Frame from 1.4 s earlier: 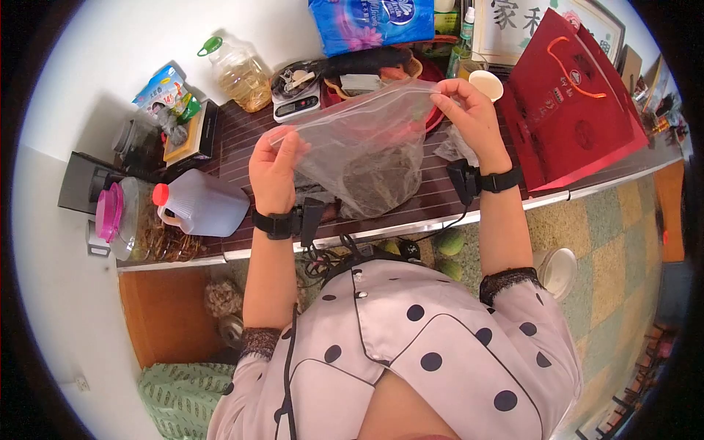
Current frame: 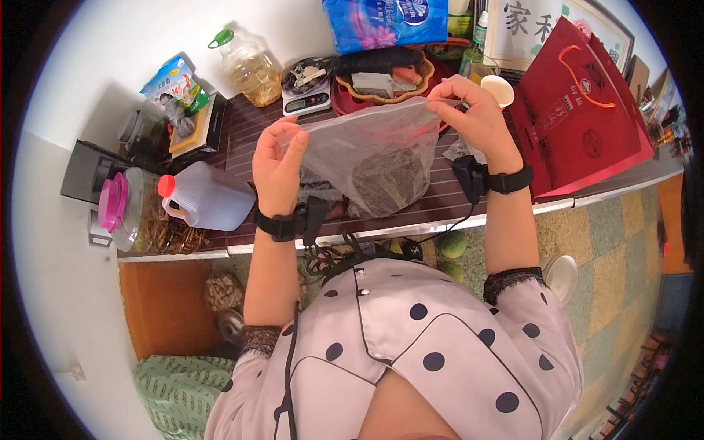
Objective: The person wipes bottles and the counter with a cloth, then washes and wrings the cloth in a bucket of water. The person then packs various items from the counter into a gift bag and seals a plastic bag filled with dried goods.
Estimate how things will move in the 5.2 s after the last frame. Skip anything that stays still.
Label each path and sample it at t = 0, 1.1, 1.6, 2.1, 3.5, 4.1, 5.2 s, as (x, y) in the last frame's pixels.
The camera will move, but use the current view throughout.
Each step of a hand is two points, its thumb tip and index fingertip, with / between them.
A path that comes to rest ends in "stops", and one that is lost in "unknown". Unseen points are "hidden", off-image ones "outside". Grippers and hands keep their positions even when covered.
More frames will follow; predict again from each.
clear zip bag of dried goods: (376, 156) (385, 167) (384, 170) (373, 170) (354, 182) (344, 184) (342, 190)
left hand: (300, 135)/(297, 126) (367, 123)/(362, 121) (368, 124)/(363, 124) (338, 139)/(328, 134) (328, 144)/(320, 142) (315, 157)/(309, 153) (325, 162)/(320, 157)
right hand: (432, 107)/(434, 102) (420, 116)/(422, 111) (403, 118)/(402, 115) (405, 121)/(401, 109) (354, 133)/(355, 129) (355, 133)/(353, 126) (342, 150)/(339, 142)

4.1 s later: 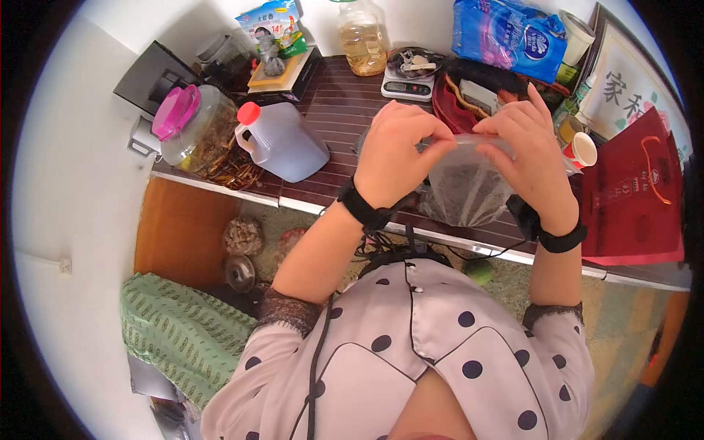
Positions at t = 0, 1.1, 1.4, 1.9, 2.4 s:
right hand: (491, 140)/(493, 134) (474, 150)/(478, 142) (485, 144)/(488, 135) (476, 148)/(479, 144) (518, 150)/(523, 144)

